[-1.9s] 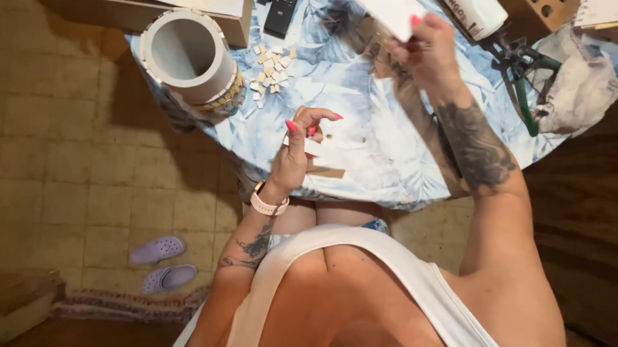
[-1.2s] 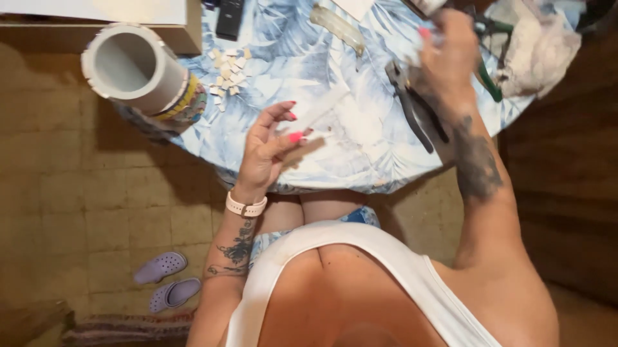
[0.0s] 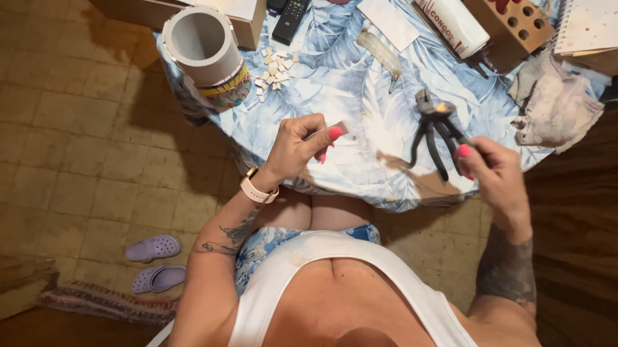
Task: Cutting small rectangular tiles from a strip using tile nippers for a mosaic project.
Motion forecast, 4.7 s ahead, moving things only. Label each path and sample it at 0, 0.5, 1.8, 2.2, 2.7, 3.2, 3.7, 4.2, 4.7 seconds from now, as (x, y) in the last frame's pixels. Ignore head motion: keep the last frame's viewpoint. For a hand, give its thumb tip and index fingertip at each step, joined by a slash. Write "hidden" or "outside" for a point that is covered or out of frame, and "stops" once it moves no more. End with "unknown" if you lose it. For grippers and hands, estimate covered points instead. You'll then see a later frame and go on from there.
narrow white tile strip: (335, 132) (317, 106) (421, 175) (453, 202) (471, 216) (480, 224) (474, 225) (471, 225) (477, 221)
green-handled tile nippers: (440, 133) (405, 131) (453, 200) (478, 225) (489, 240) (495, 249) (493, 250) stops
left hand: (339, 131)/(323, 149) (326, 109)/(326, 116) (423, 175)/(417, 181) (452, 200)/(439, 203) (470, 214)/(456, 218) (480, 224)/(464, 228) (475, 226)/(456, 227) (473, 228)/(453, 227) (481, 225)/(465, 227)
right hand: (461, 148)/(458, 162) (412, 144)/(419, 150) (476, 216)/(478, 202) (502, 242)/(510, 237) (514, 259)/(526, 262) (528, 281)/(535, 269) (519, 276)/(520, 258) (512, 272)/(517, 264) (507, 271)/(511, 253)

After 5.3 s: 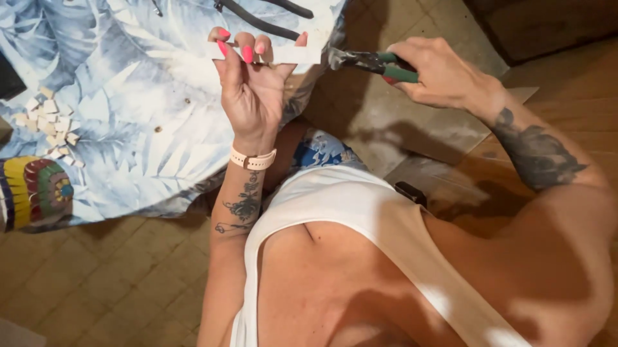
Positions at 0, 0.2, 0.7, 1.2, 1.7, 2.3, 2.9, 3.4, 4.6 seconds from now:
narrow white tile strip: (268, 54) (270, 58) (272, 58) (335, 73) (339, 73) (337, 75) (332, 78) (331, 78) (332, 82)
green-handled tile nippers: (373, 64) (372, 63) (372, 65) (393, 69) (408, 64) (395, 71) (392, 72) stops
left hand: (229, 49)/(224, 41) (233, 50)/(233, 47) (237, 51)/(237, 46) (311, 75)/(303, 79) (323, 78)/(313, 85) (330, 76)/(313, 89) (321, 79)/(311, 89) (322, 80)/(316, 92) (325, 85)/(313, 96)
right hand: (397, 78)/(393, 68) (396, 77)/(388, 66) (403, 75)/(398, 76) (434, 79)/(432, 68) (445, 67)/(446, 61) (425, 80)/(416, 63) (421, 80)/(414, 61) (419, 79)/(409, 62) (419, 73)/(418, 68)

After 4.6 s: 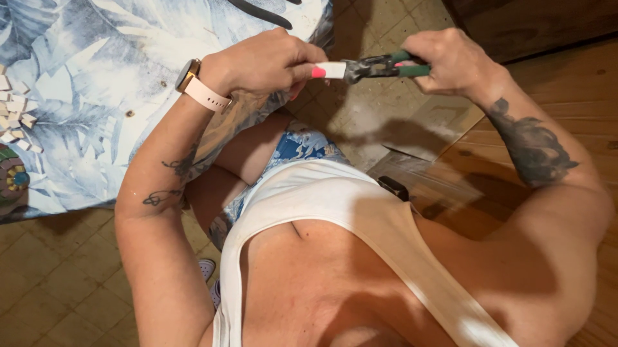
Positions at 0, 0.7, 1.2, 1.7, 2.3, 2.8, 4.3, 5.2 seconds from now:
narrow white tile strip: (328, 70) (324, 68) (323, 70) (325, 69) (262, 43) (66, 114) (53, 120) (77, 134)
green-handled tile nippers: (384, 67) (381, 61) (379, 63) (380, 62) (381, 32) (192, 3) (166, 21) (129, 15)
left hand: (321, 73)/(308, 83) (315, 70)/(306, 80) (313, 72)/(302, 81) (315, 72)/(300, 81) (258, 53)/(269, 57) (60, 110)/(50, 77) (71, 125)/(57, 96) (105, 131)/(59, 130)
right hand: (412, 66)/(412, 62) (409, 70)/(399, 49) (407, 71)/(395, 50) (411, 66)/(400, 57) (371, 54)/(372, 53) (184, 49)/(188, 48) (180, 71)/(168, 62) (167, 21)/(133, 18)

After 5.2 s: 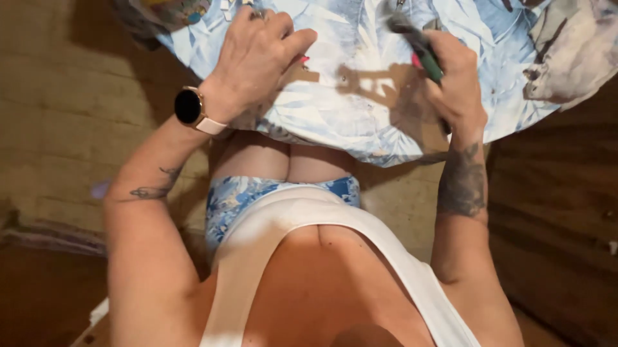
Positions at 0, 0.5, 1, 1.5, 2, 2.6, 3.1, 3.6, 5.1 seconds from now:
narrow white tile strip: (307, 51) (321, 45) (335, 52) (333, 54) (310, 40) (314, 22) (311, 23) stops
green-handled tile nippers: (415, 41) (375, 33) (379, 43) (376, 46) (386, 41) (393, 33) (390, 34) (389, 36) outside
left hand: (320, 68)/(305, 38) (306, 50)/(312, 33) (304, 38)/(324, 39) (307, 40)/(328, 41) (338, 42)/outside (324, 25)/(329, 9) (322, 30)/(326, 22) (325, 30)/(330, 20) (323, 27)/(327, 12)
right hand: (428, 67)/(414, 45) (393, 47)/(389, 32) (400, 49)/(406, 42) (405, 56)/(404, 43) (421, 53)/(420, 45) (421, 48)/(423, 40) (416, 51)/(423, 42) (414, 51)/(425, 42) outside

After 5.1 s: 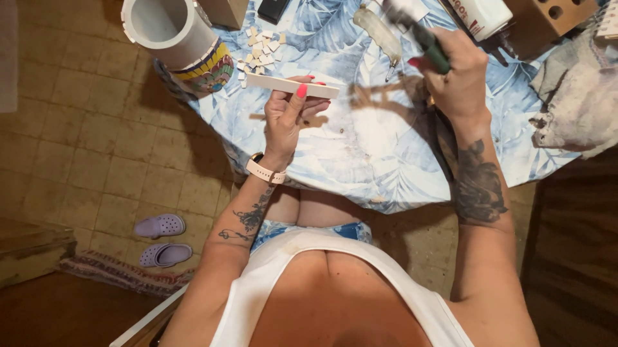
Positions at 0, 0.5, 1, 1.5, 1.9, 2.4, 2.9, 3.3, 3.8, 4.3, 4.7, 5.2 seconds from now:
green-handled tile nippers: (419, 35) (420, 38) (424, 37) (381, 68) (370, 79) (371, 81) (371, 86) (372, 87) (374, 88) (379, 78) (378, 67) (367, 78)
left hand: (303, 90)/(311, 78) (306, 91)/(314, 77) (308, 91)/(315, 81) (309, 91)/(302, 74) (312, 92)/(307, 75) (315, 92)/(312, 80) (319, 94)/(314, 83) (319, 95)/(315, 83) (312, 90)/(311, 82) (307, 90)/(308, 80) (298, 84)/(297, 69) (301, 85)/(300, 73)
right hand: (413, 51)/(421, 34) (417, 64)/(427, 81) (411, 60)/(431, 84) (406, 81)/(403, 78) (397, 89)/(393, 65) (399, 94)/(398, 70) (406, 95)/(397, 70) (404, 93)/(398, 73) (411, 96)/(408, 81) (403, 79)/(418, 77) (400, 79)/(410, 79) (389, 85)/(406, 89)

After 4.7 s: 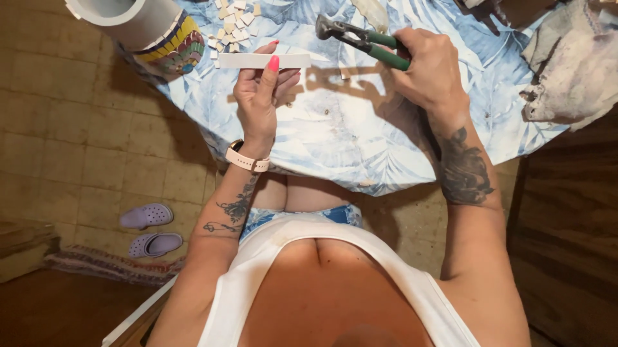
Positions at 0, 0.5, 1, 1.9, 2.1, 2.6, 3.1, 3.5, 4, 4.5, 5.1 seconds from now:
narrow white tile strip: (265, 61) (267, 61) (267, 61) (269, 57) (270, 59) (277, 61) stops
green-handled tile nippers: (363, 40) (351, 53) (351, 55) (356, 54) (357, 49) (356, 55) (354, 59) (355, 60) (357, 50) (352, 57) (352, 58)
left hand: (274, 63)/(274, 46) (278, 65)/(277, 51) (279, 65)/(278, 51) (265, 63)/(267, 68) (268, 65)/(270, 60) (277, 66)/(278, 58) (276, 65)/(277, 58) (277, 66)/(279, 60) (278, 66)/(279, 64) (283, 67)/(280, 76) (282, 69)/(280, 69)
right hand: (387, 53)/(398, 53) (375, 61)/(394, 65) (376, 64)/(383, 56) (375, 54)/(402, 62) (374, 50)/(403, 59) (377, 58)/(387, 50) (375, 61)/(387, 51) (384, 64)/(394, 58) (380, 57)/(392, 54) (379, 62)/(382, 51) (376, 64)/(395, 63)

